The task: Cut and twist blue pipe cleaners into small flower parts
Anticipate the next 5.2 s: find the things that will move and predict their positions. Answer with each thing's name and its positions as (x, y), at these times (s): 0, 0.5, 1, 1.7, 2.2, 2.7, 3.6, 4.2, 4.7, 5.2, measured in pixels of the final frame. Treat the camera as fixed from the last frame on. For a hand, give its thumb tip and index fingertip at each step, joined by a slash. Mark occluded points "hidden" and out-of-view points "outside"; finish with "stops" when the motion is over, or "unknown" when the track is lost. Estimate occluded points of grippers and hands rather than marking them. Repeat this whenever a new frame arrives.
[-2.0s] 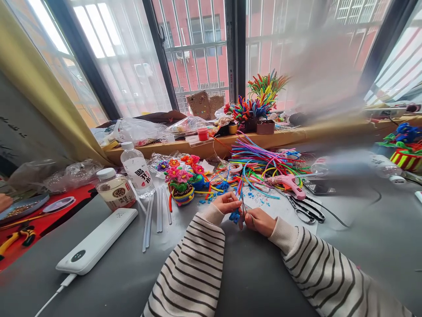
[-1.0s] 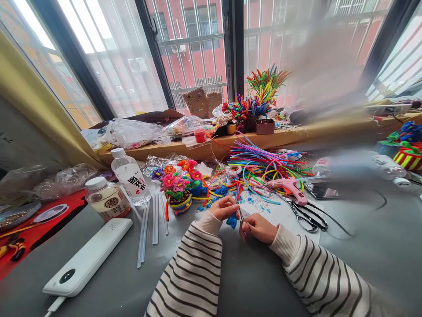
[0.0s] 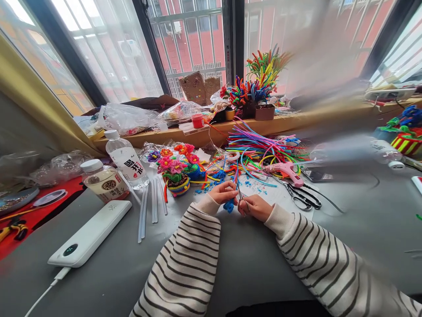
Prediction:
small metal scissors: (241, 196) (241, 196) (244, 193) (242, 197) (243, 197) (241, 195) (243, 196) (246, 190) (243, 193) (251, 188)
right hand: (240, 202)/(244, 218) (238, 202)/(248, 215) (242, 199)/(240, 214) (237, 202)/(245, 218) (238, 201)/(244, 217) (237, 200)/(245, 216) (238, 200)/(244, 218) (244, 192)/(239, 210) (240, 198)/(244, 218) (244, 191)/(247, 207)

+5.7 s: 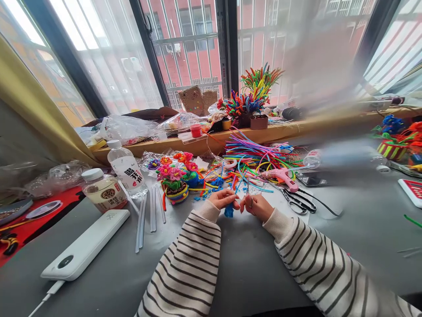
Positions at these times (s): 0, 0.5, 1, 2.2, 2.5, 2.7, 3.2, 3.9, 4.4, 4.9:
small metal scissors: (249, 195) (249, 194) (247, 194) (253, 192) (252, 192) (254, 189) (250, 202) (237, 205) stops
blue pipe cleaner flower: (229, 211) (231, 215) (231, 216) (233, 219) (233, 220) (232, 219) (227, 192) (215, 178) (220, 183) (218, 183)
left hand: (236, 196)/(237, 198) (239, 202)/(240, 204) (240, 202)/(239, 205) (242, 205)/(240, 208) (242, 207)/(242, 209) (241, 205)/(240, 207) (218, 183)/(221, 181) (225, 186)/(215, 181) (229, 188)/(227, 185) (227, 188)/(226, 187)
right hand: (246, 194)/(241, 212) (246, 194)/(241, 213) (242, 197)/(247, 215) (250, 190)/(246, 209) (248, 190)/(248, 210) (249, 189)/(253, 207) (242, 207)/(246, 208) (243, 204)/(242, 203) (232, 194)/(231, 194) (232, 199)/(233, 200)

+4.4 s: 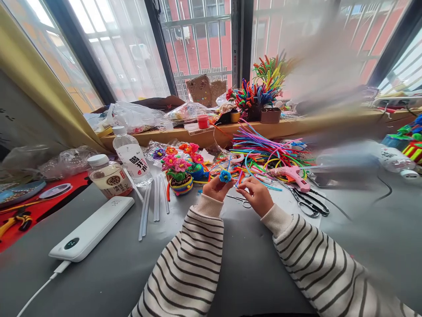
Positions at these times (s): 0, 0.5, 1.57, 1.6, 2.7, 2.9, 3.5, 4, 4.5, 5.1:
blue pipe cleaner flower: (226, 177) (223, 177) (201, 155) (202, 156) (220, 169) (224, 172) (229, 177) (228, 177) (228, 178) (232, 177)
blue pipe cleaner flower: (223, 176) (223, 176) (223, 176) (223, 176) (228, 166) (230, 183) (239, 181) (238, 170) (237, 167) (237, 166)
left hand: (235, 183)/(233, 180) (233, 183)/(233, 182) (207, 160)/(208, 163) (207, 160)/(208, 163) (229, 177)/(229, 174) (231, 179)/(232, 176) (233, 183)/(235, 184) stops
right hand: (237, 190)/(237, 190) (237, 194)/(238, 195) (234, 163)/(232, 165) (236, 163)/(234, 165) (234, 181)/(230, 181) (234, 182)/(230, 181) (237, 184)/(233, 189) (235, 185)/(231, 185) stops

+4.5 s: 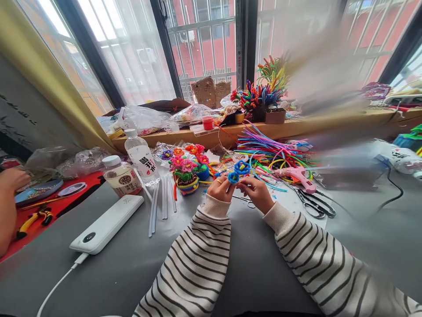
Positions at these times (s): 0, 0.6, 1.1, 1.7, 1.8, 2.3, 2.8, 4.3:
blue pipe cleaner flower: (233, 178) (237, 177) (203, 168) (196, 163) (194, 163) (196, 166) (197, 164) (231, 174)
blue pipe cleaner flower: (242, 167) (242, 167) (210, 159) (201, 153) (198, 153) (200, 157) (200, 155) (237, 167)
left hand: (237, 182)/(237, 180) (238, 182)/(239, 181) (211, 169)/(209, 170) (205, 167)/(204, 166) (204, 167)/(203, 167) (206, 168)/(204, 168) (208, 168)/(207, 168) (227, 178)/(231, 175)
right hand: (239, 184)/(235, 187) (239, 186)/(235, 187) (242, 175)/(240, 173) (234, 165)/(234, 167) (234, 165)/(236, 166) (231, 166)/(233, 167) (230, 163)/(232, 166) (230, 179)/(232, 184)

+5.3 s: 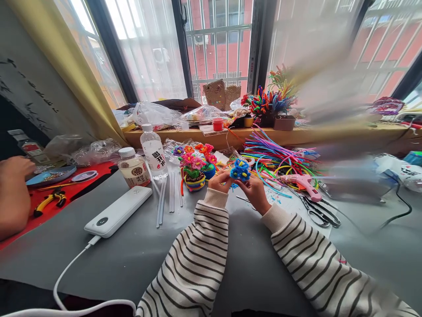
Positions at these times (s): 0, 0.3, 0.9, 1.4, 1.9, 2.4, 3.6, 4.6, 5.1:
blue pipe cleaner flower: (236, 173) (231, 168) (221, 165) (217, 166) (221, 168) (230, 169) (229, 167) (229, 182) (230, 183)
blue pipe cleaner flower: (243, 170) (239, 166) (228, 163) (220, 162) (222, 161) (241, 165) (240, 168) (240, 179) (242, 181)
left hand: (236, 177)/(237, 179) (235, 176)/(231, 180) (229, 171)/(226, 175) (228, 172)/(225, 175) (230, 173)/(227, 174) (236, 176)/(234, 177) (237, 177)/(235, 179) (236, 182)/(237, 182) (237, 180)/(241, 182)
right hand: (236, 182)/(237, 184) (235, 183)/(234, 184) (236, 181)/(234, 182) (243, 176)/(243, 178) (239, 177)/(240, 182) (232, 182)/(235, 186) (234, 184)/(235, 187) (239, 182)/(238, 185) (240, 182)/(239, 187)

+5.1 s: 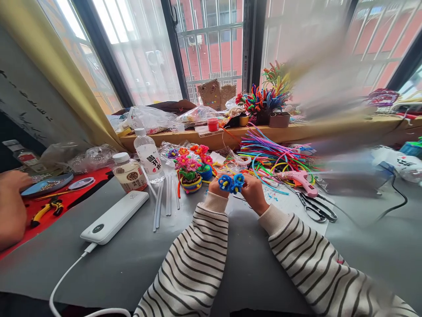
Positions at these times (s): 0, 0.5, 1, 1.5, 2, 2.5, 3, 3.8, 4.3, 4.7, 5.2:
blue pipe cleaner flower: (226, 183) (222, 176) (221, 176) (233, 186) (246, 173) (247, 165) (241, 162) (226, 157) (223, 161) (223, 178) (223, 172)
blue pipe cleaner flower: (238, 181) (232, 177) (229, 175) (242, 184) (251, 167) (252, 165) (246, 163) (232, 157) (230, 159) (231, 173) (231, 169)
right hand: (236, 182)/(235, 187) (235, 181)/(235, 187) (233, 184)/(232, 185) (237, 182)/(234, 184) (239, 179)/(240, 181) (237, 178)/(237, 183) (238, 180)/(239, 178) (237, 183)/(233, 184) (236, 184)/(233, 185) (237, 185)/(234, 185) (246, 173)/(244, 172)

